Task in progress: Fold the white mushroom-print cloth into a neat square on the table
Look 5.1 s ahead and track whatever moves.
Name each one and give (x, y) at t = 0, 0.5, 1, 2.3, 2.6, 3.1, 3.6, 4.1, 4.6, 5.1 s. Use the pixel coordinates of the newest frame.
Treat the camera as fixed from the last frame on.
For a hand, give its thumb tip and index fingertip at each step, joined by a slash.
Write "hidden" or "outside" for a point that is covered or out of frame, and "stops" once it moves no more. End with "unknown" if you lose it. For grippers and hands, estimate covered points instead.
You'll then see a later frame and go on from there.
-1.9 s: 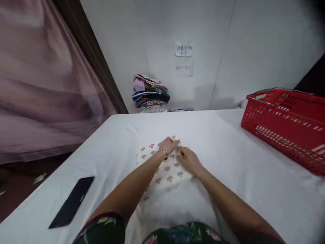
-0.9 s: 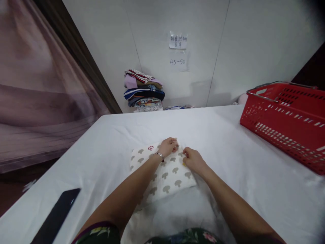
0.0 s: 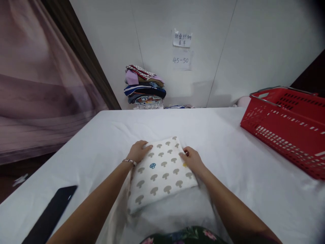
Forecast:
white mushroom-print cloth: (162, 169) (161, 168) (162, 167) (160, 167) (161, 167) (161, 169) (158, 174) stops
left hand: (151, 146)/(150, 146) (148, 146)/(147, 146) (151, 147)/(150, 142) (148, 208)/(151, 191) (144, 209)/(147, 194) (134, 209)/(134, 199) (145, 193)/(144, 179) (154, 184)/(149, 169) (154, 160)/(148, 149) (152, 159)/(142, 149)
right hand: (181, 154)/(182, 154) (180, 150)/(181, 144) (180, 148)/(180, 144) (188, 168)/(191, 156) (190, 169)/(194, 160) (188, 172)/(192, 163) (166, 175)/(165, 160) (167, 168)/(172, 154) (163, 152)/(169, 141) (163, 152)/(169, 141)

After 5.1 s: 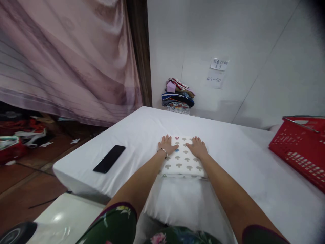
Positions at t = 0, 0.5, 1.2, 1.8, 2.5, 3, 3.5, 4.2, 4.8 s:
left hand: (178, 145)/(171, 137) (174, 165)/(170, 152) (163, 175)/(163, 164) (159, 174)/(159, 169) (165, 168)/(159, 161) (179, 164)/(173, 152) (180, 149)/(174, 141) (179, 150)/(174, 142) (180, 146)/(175, 139)
right hand: (187, 143)/(193, 137) (192, 162)/(196, 153) (199, 177)/(198, 163) (200, 178)/(197, 164) (201, 179)/(197, 165) (193, 164)/(196, 153) (188, 148)/(193, 141) (200, 140)/(201, 144) (199, 138)/(201, 141)

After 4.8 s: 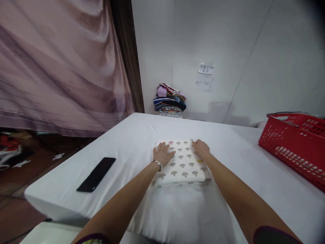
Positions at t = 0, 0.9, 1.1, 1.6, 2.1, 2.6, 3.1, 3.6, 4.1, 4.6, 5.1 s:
white mushroom-print cloth: (181, 161) (181, 161) (181, 161) (178, 161) (179, 161) (174, 160) (182, 154) (203, 182) (195, 180) (192, 178) (192, 181)
left hand: (174, 152)/(169, 146) (167, 158)/(165, 151) (171, 195)/(172, 172) (195, 189)/(201, 173) (196, 171)/(204, 160) (185, 162)/(193, 149) (174, 147)/(175, 133) (177, 171)/(177, 164) (166, 162)/(161, 158) (163, 158)/(162, 159) (156, 157)/(157, 159)
right hand: (193, 142)/(196, 145) (195, 149)/(198, 151) (199, 157)/(204, 156) (198, 161)/(200, 163) (203, 155)/(199, 160) (197, 165)/(203, 145) (213, 152)/(212, 135) (198, 143)/(194, 133) (185, 147)/(183, 142) (184, 145)/(182, 142) (177, 156)/(174, 151)

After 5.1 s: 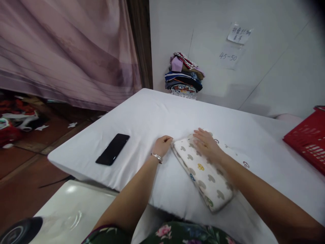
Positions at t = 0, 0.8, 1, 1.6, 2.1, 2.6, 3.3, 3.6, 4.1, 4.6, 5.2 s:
white mushroom-print cloth: (210, 167) (213, 164) (210, 164) (209, 163) (209, 162) (223, 155) (231, 154) (229, 153) (228, 153) (227, 154) (224, 152)
left hand: (172, 139)/(172, 141) (179, 146)/(181, 146) (179, 147)/(180, 148) (180, 146)/(181, 146) (198, 189)/(215, 185) (229, 189)/(239, 186) (206, 163)/(211, 157) (198, 159)/(207, 152) (199, 157)/(205, 152) (198, 163)/(207, 158) (196, 163)/(204, 159)
right hand: (196, 141)/(192, 136) (183, 160)/(182, 155) (207, 151)/(206, 141) (242, 157)/(240, 152) (241, 160)/(237, 158) (249, 143)/(252, 135) (251, 184)/(250, 172) (248, 183)/(248, 170) (250, 182)/(250, 167) (252, 187)/(255, 174) (230, 159)/(230, 145)

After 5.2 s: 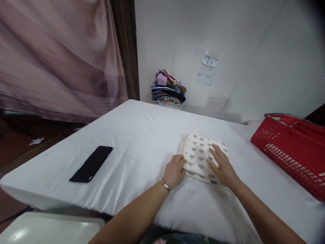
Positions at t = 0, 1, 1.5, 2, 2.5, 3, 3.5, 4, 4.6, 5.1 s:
left hand: (181, 169)/(188, 164) (185, 163)/(188, 165) (184, 164)/(187, 163) (184, 164)/(187, 163) (184, 162)/(187, 162) (182, 159)/(181, 152) (183, 161)/(184, 153) (183, 162)/(183, 154) (182, 162)/(183, 156) (180, 161)/(184, 153)
right hand: (209, 161)/(209, 148) (191, 135)/(189, 135) (192, 140)/(192, 139) (190, 136)/(187, 135) (190, 135)/(188, 131) (187, 139)/(186, 134) (186, 145)/(180, 144) (182, 146)/(181, 148) (191, 156)/(190, 147) (214, 164)/(215, 156)

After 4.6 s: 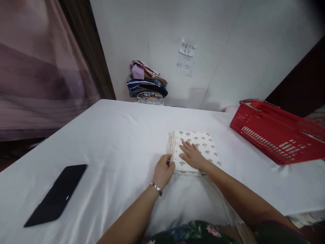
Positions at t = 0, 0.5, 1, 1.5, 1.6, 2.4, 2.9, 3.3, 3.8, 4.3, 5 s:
white mushroom-print cloth: (193, 151) (193, 151) (193, 151) (193, 151) (193, 151) (196, 152) (187, 146) (178, 148) (180, 148) stops
left hand: (172, 163)/(173, 157) (171, 163)/(173, 153) (192, 150)/(190, 140) (185, 146)/(179, 137) (185, 146)/(179, 138) (178, 142)/(169, 140) (168, 136)/(163, 136) (162, 142)/(155, 144) (164, 160)/(153, 149) (164, 161)/(154, 151) (161, 176)/(155, 173)
right hand: (181, 155)/(179, 145) (203, 157)/(203, 149) (203, 154)/(204, 147) (201, 143)/(203, 136) (199, 139)/(202, 133) (217, 155)/(215, 152) (206, 147)/(204, 138) (199, 149)/(200, 142) (203, 165)/(201, 153) (205, 164)/(202, 154) (179, 168)/(173, 161)

